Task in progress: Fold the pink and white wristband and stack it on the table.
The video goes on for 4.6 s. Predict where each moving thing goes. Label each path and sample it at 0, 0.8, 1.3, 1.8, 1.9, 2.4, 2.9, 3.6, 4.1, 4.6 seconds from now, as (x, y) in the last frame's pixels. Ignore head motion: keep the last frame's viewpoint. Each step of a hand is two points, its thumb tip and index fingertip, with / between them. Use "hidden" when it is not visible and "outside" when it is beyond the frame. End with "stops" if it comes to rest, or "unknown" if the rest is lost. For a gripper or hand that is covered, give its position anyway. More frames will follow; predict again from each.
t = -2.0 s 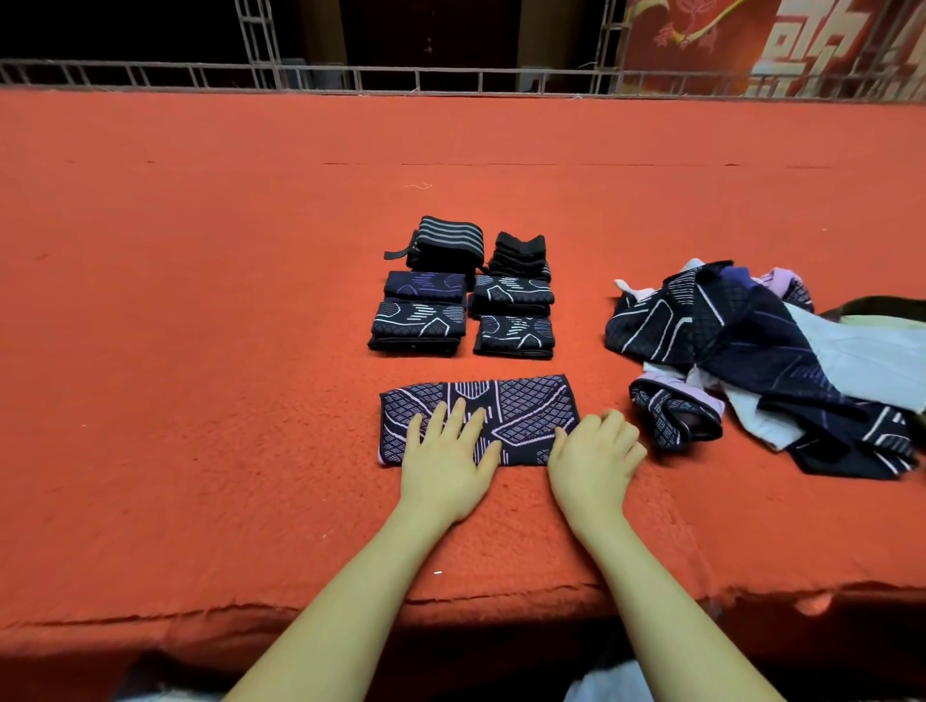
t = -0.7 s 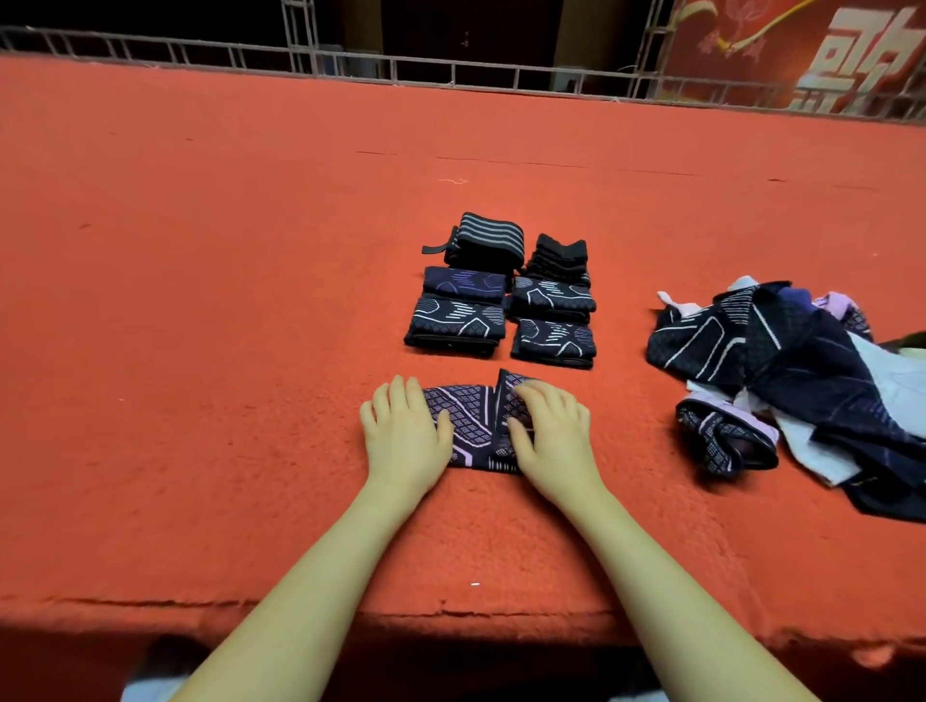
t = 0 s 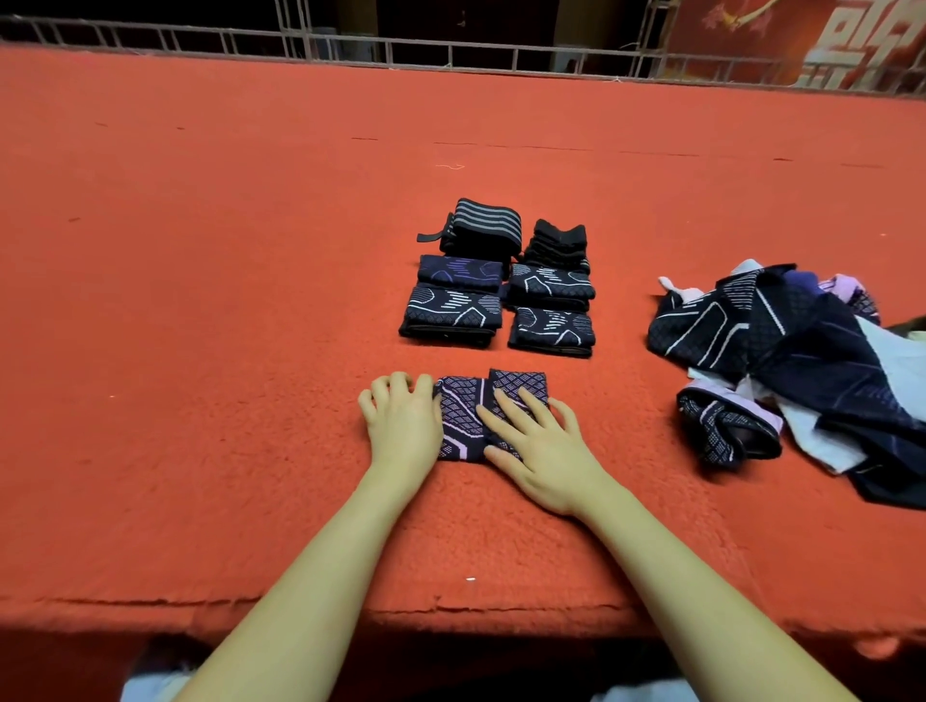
black and pink patterned wristband: (470, 417) (531, 423) (520, 417) (525, 420) (525, 419) (519, 420) (524, 420) (523, 417) (521, 418) (529, 418)
left hand: (429, 408)/(420, 403) (540, 370)/(533, 361) (505, 406)/(485, 363) (502, 423)/(515, 377) (501, 421)/(510, 380) (496, 435)/(498, 394) (507, 447)/(509, 407) (510, 416)/(525, 394) (521, 414)/(537, 380) (525, 369)/(530, 352)
right hand: (494, 450)/(476, 401) (562, 404)/(548, 369) (538, 407)/(526, 375) (535, 420)/(534, 411) (531, 435)/(535, 427) (530, 436)/(540, 442) (555, 436)/(560, 441) (548, 422)/(568, 399) (544, 417)/(559, 417) (541, 398)/(552, 396)

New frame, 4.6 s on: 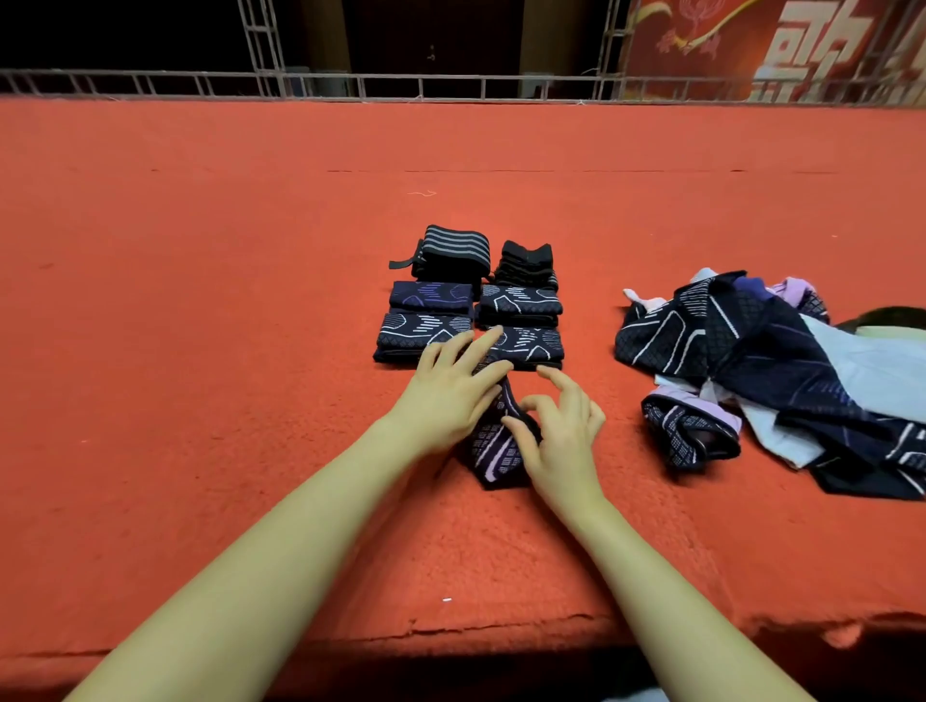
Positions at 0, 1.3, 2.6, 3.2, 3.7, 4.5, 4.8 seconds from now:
black and pink patterned wristband: (499, 434) (524, 313) (523, 331) stops
black wristband with lilac lines: (692, 428) (692, 428) (669, 404) (620, 437) (515, 443) (504, 423) (482, 431)
left hand: (492, 387)/(498, 370) (495, 316)/(498, 314) (641, 410)/(639, 391) (604, 410)/(610, 400) (503, 396)/(495, 386) (468, 412)/(462, 411) (444, 404)/(444, 403)
right hand: (509, 415)/(520, 412) (540, 304)/(536, 301) (675, 408)/(688, 398) (632, 406)/(618, 413) (516, 383)/(513, 398) (565, 377)/(557, 391) (513, 409)/(520, 417)

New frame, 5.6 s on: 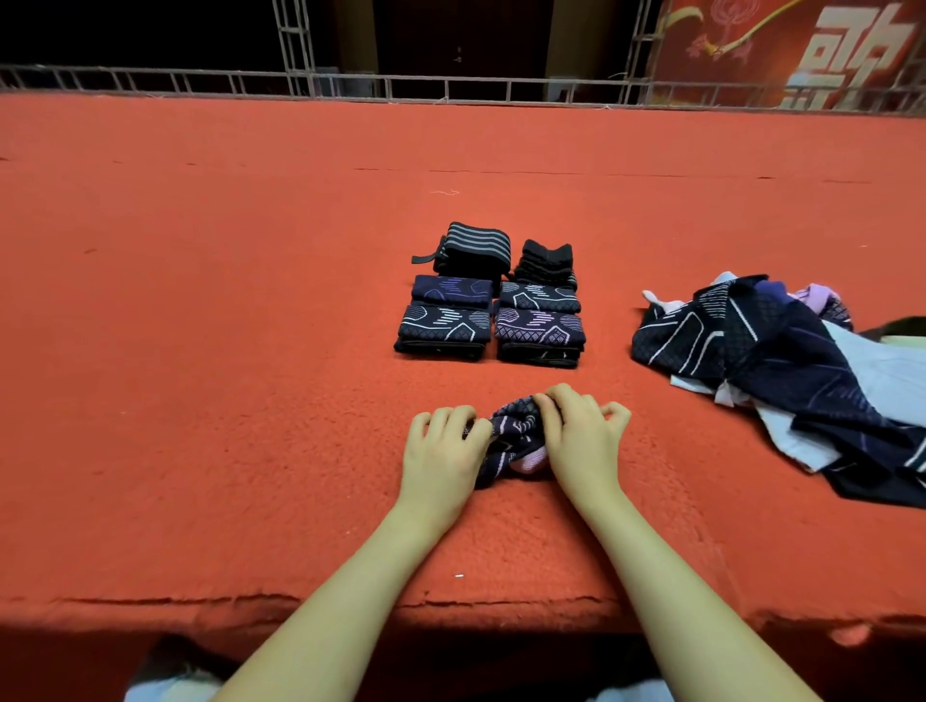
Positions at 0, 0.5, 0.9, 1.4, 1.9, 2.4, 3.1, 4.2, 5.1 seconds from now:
black wristband with lilac lines: (514, 440) (497, 415) (491, 410) (498, 406) (501, 409) (484, 386) (498, 405) (488, 429) (487, 429)
left hand: (479, 429)/(479, 429) (456, 379)/(449, 377) (487, 446)/(479, 413) (472, 390)/(474, 391) (439, 376)/(439, 384) (490, 414)/(482, 410) (481, 397)/(470, 393) (413, 445)/(402, 419) (452, 411)/(408, 378)
right hand: (542, 391)/(540, 410) (543, 383)/(547, 386) (511, 429)/(513, 405) (520, 413)/(524, 410) (568, 393)/(567, 396) (506, 424)/(526, 405) (558, 389)/(567, 402) (570, 419)/(582, 400) (535, 387)/(540, 385)

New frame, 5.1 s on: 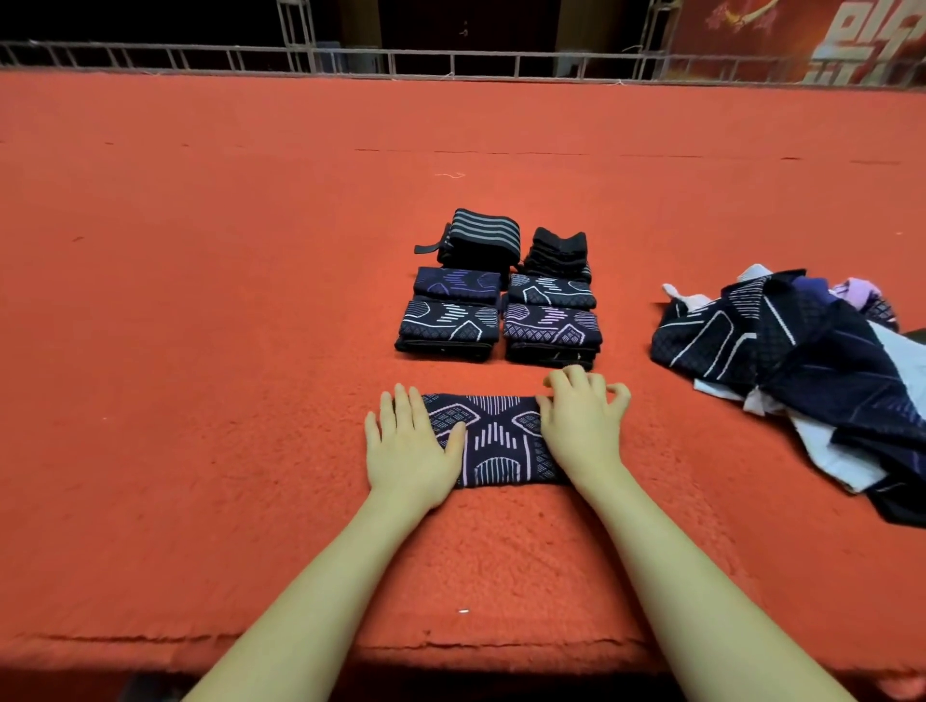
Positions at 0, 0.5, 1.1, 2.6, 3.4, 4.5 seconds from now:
black wristband with lilac lines: (495, 439) (493, 439) (483, 439) (475, 433) (492, 435) (456, 364)
left hand: (457, 420)/(409, 382) (483, 444)/(472, 391) (533, 450)/(519, 408) (460, 398)/(449, 359) (484, 443)/(503, 405) (429, 366)/(432, 362)
right hand: (547, 393)/(552, 390) (577, 440)/(601, 430) (573, 453)/(585, 448) (480, 446)/(486, 402) (513, 437)/(529, 431) (471, 376)/(464, 361)

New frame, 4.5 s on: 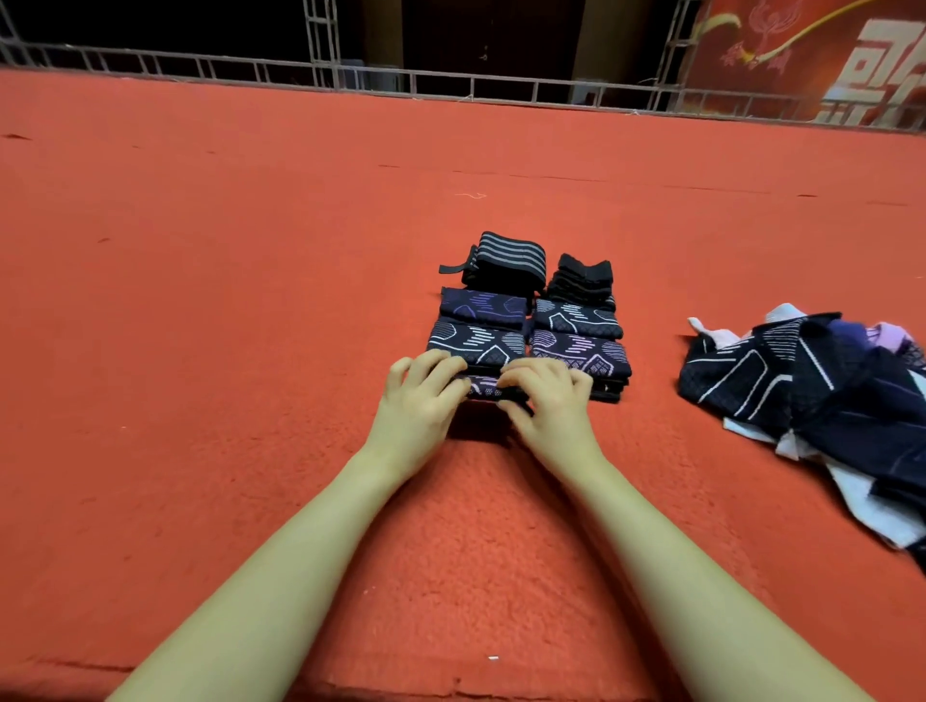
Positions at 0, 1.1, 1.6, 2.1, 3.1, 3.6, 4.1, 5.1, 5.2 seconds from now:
black wristband with lilac lines: (485, 391) (470, 407) stops
black wristband with white lines: (742, 376) (742, 376) (767, 368) (769, 375) (659, 497) (644, 492) (640, 483) (590, 480) (588, 481)
left hand: (459, 392)/(462, 389) (576, 460)/(568, 440) (744, 401)/(739, 366) (769, 432)/(740, 383) (557, 547)/(561, 520) (584, 485)/(571, 458) (570, 440)/(576, 434) (553, 509)/(517, 488) (550, 514)/(514, 497)
right hand: (501, 405)/(496, 389) (628, 444)/(614, 422) (767, 403)/(801, 384) (773, 381)/(773, 391) (624, 523)/(632, 540) (719, 505)/(764, 506) (740, 499)/(756, 499) (616, 503)/(627, 508) (615, 498)/(616, 493)

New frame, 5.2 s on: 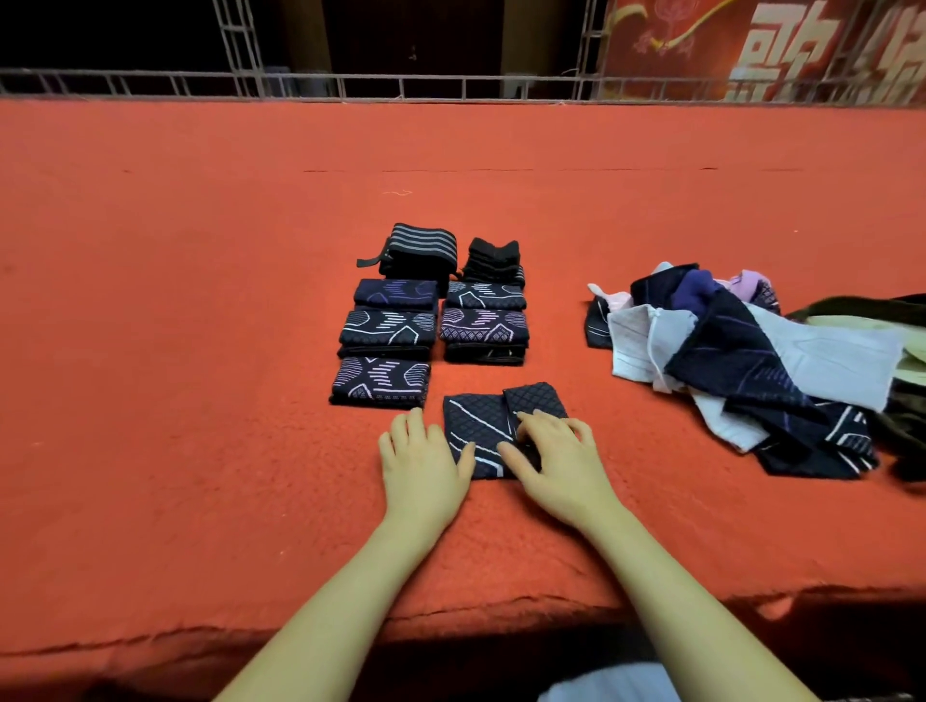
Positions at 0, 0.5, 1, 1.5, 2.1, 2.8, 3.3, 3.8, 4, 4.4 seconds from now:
black wristband with white lines: (492, 434) (495, 433) (523, 429) (551, 431) (544, 431) (460, 416) (399, 363) (376, 375) (383, 372) (385, 370)
left hand: (462, 468)/(428, 458) (465, 461)/(458, 406) (507, 405)/(505, 359) (555, 434)/(547, 384) (548, 434)/(561, 400) (444, 397)/(441, 394) (364, 360)/(367, 358) (361, 395)/(346, 391) (366, 392)/(368, 371) (377, 384)/(378, 352)
right hand: (505, 441)/(514, 440) (520, 444)/(514, 396) (534, 426)/(527, 395) (577, 415)/(578, 388) (565, 448)/(584, 449) (475, 405)/(487, 396) (417, 362)/(419, 346) (386, 391)/(390, 373) (392, 389)/(393, 375) (396, 386)/(394, 367)

